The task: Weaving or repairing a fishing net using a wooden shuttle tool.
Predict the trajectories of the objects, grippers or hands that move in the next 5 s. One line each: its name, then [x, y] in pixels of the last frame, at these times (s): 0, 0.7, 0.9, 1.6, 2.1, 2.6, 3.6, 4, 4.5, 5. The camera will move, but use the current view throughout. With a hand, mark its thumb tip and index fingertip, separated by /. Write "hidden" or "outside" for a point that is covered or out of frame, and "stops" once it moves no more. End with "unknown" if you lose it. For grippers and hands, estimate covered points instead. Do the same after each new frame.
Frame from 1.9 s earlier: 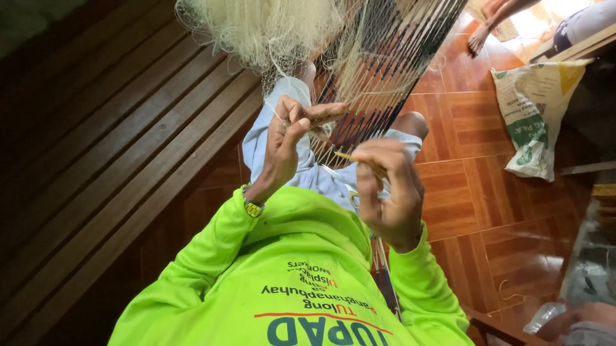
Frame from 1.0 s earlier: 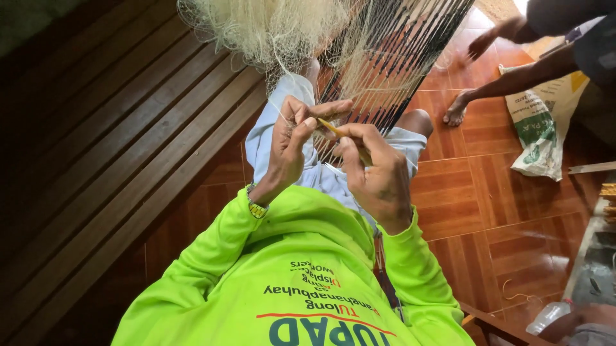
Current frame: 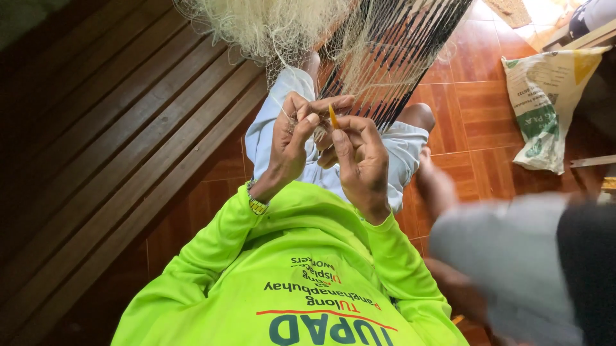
wooden netting shuttle: [336, 126] [366, 118] [426, 121] [401, 171] [346, 162] [353, 122] [333, 194] [327, 213] [338, 190] [330, 106]
left hand: [317, 113]/[308, 122] [312, 111]/[309, 119] [308, 109]/[301, 117] [314, 110]/[302, 118] [314, 108]/[304, 115] [301, 103]/[311, 114] [346, 127]/[306, 115] [327, 116]/[302, 112] [301, 103]/[299, 114] [307, 102]/[305, 118]
right hand: [339, 132]/[335, 121] [366, 129]/[363, 118] [425, 133]/[427, 119] [408, 169]/[400, 160] [346, 172]/[342, 157] [357, 129]/[352, 115] [312, 191]/[301, 178] [309, 212]/[293, 205] [326, 189]/[307, 185] [352, 107]/[342, 107]

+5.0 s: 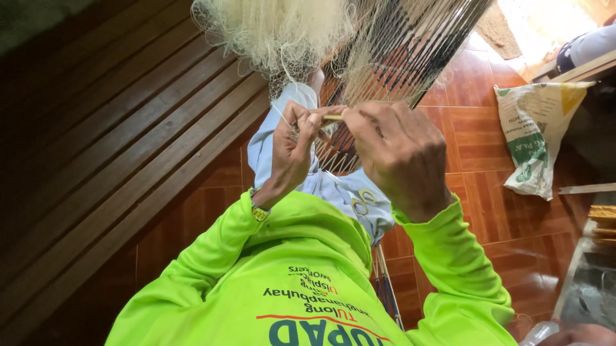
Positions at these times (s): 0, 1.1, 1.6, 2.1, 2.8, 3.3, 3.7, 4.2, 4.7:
wooden netting shuttle: [340, 118] [326, 128] [323, 163] [409, 167] [432, 163] [418, 161] [402, 164] [391, 173] [372, 162]
white nylon fishing net: [294, 44] [292, 47] [294, 54] [299, 54] stops
left hand: [318, 113]/[314, 129] [322, 126]/[320, 133] [317, 131]/[313, 134] [327, 127]/[322, 137] [323, 124]/[322, 135] [322, 120]/[318, 133] [337, 126]/[315, 133] [316, 108]/[301, 126] [317, 109]/[304, 126]
right hand: [361, 120]/[351, 120] [331, 127]/[322, 114] [314, 198]/[299, 197] [434, 161]/[432, 157] [459, 153]/[451, 140] [436, 143]/[425, 135] [415, 151]/[407, 139] [389, 174]/[395, 137] [377, 169]/[372, 156]

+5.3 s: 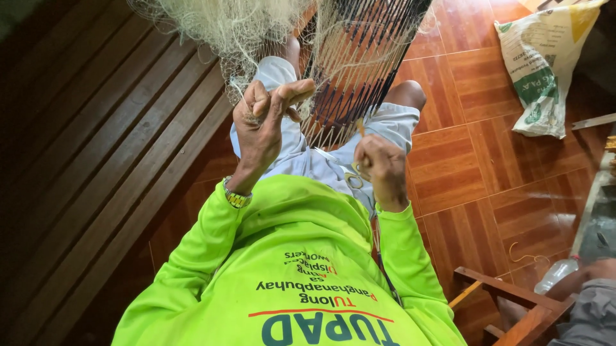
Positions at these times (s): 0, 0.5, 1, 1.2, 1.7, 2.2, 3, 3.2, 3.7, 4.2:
wooden netting shuttle: [364, 135] [373, 138] [357, 137] [349, 137] [335, 149] [457, 129] [531, 171] [543, 173] [374, 158] [320, 81]
white nylon fishing net: [247, 27] [249, 32] [250, 36] [249, 39] [253, 43] [246, 39] [245, 33] [245, 34] [243, 26] [239, 22]
left hand: [281, 88]/[272, 110] [274, 86]/[265, 109] [277, 89]/[268, 111] [279, 88]/[268, 111] [277, 90]/[268, 112] [272, 88]/[272, 104] [269, 100]/[265, 113] [271, 100]/[262, 112] [299, 101]/[267, 107] [299, 106]/[272, 116]
right hand: [366, 137]/[356, 155] [372, 147]/[359, 127] [365, 142]/[350, 140] [358, 144]/[346, 144] [336, 152]/[350, 174] [471, 132]/[451, 128] [544, 179]/[514, 168] [565, 184]/[559, 167] [375, 166]/[360, 152] [325, 68]/[322, 68]

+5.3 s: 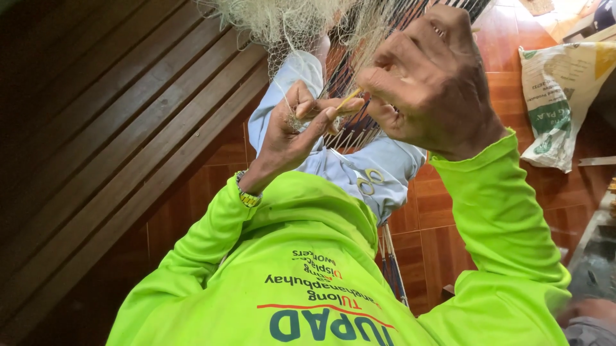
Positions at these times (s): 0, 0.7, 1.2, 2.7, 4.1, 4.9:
wooden netting shuttle: [354, 95] [353, 91] [378, 87] [351, 150] [384, 140] [460, 220]
white nylon fishing net: [293, 25] [301, 33] [302, 34] [301, 24] [302, 27] [295, 32]
left hand: [333, 111]/[302, 115] [334, 109]/[304, 115] [333, 113]/[309, 119] [332, 103]/[320, 116] [318, 105]/[313, 114] [313, 101]/[300, 115]
right hand: [372, 81]/[369, 80] [353, 71]/[371, 78] [368, 93]/[356, 89] [355, 132]/[352, 113] [402, 138]/[383, 123] [483, 269]/[492, 241]

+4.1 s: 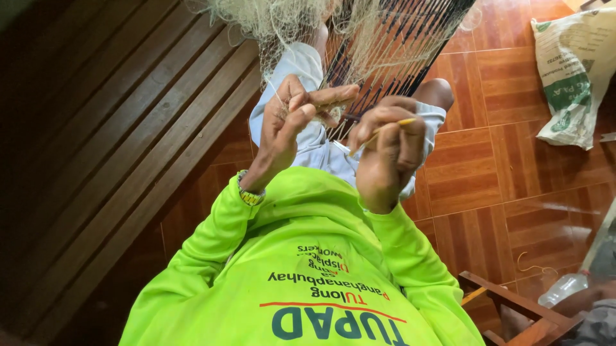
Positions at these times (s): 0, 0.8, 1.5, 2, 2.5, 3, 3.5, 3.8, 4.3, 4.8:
wooden netting shuttle: [380, 133] [462, 214] [387, 174] [391, 194] [386, 201] [393, 217] [400, 225] [421, 228] [407, 230] [401, 227]
white nylon fishing net: [286, 19] [280, 26] [278, 26] [277, 33] [276, 33] [277, 29] [274, 31] [277, 29] [275, 24] [275, 23]
left hand: [309, 100]/[306, 109] [304, 96]/[293, 111] [307, 94]/[293, 107] [306, 94]/[303, 113] [307, 91]/[294, 105] [307, 89]/[293, 104] [305, 88]/[291, 101] [307, 88]/[291, 100] [305, 85]/[288, 99] [320, 90]/[290, 97]
right hand: [398, 130]/[378, 114] [488, 264]/[496, 235] [361, 173]/[351, 158] [359, 189]/[354, 183] [355, 197]/[349, 188] [356, 211]/[350, 204] [361, 222]/[354, 215] [379, 221]/[373, 216] [365, 225]/[357, 219] [361, 219]/[354, 214]

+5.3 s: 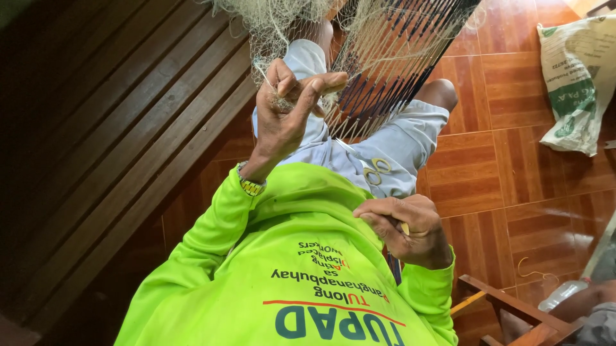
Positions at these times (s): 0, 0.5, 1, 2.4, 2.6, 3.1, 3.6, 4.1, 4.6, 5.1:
wooden netting shuttle: [403, 227] [385, 221] [338, 229] [371, 163] [362, 93] [328, 75] [321, 74] [314, 80] [292, 102] [298, 113]
white nylon fishing net: [279, 18] [276, 13] [272, 11] [270, 7] [274, 7] [270, 12] [262, 12] [265, 16] [273, 12] [278, 9]
left hand: [318, 81]/[294, 93] [305, 86]/[280, 92] [313, 94]/[278, 92] [296, 81]/[274, 91] [295, 83]/[274, 93] [297, 86]/[307, 95] [293, 85]/[271, 100] [298, 88]/[276, 101] [298, 97]/[284, 102] [281, 99]/[331, 91]
right hand: [363, 217]/[357, 212] [350, 210]/[347, 202] [314, 215]/[306, 206] [367, 165]/[353, 164] [382, 107]/[367, 94] [349, 75]/[329, 64] [331, 66]/[326, 69] [321, 68]/[321, 69] [297, 107]/[297, 93] [261, 167]/[259, 170]

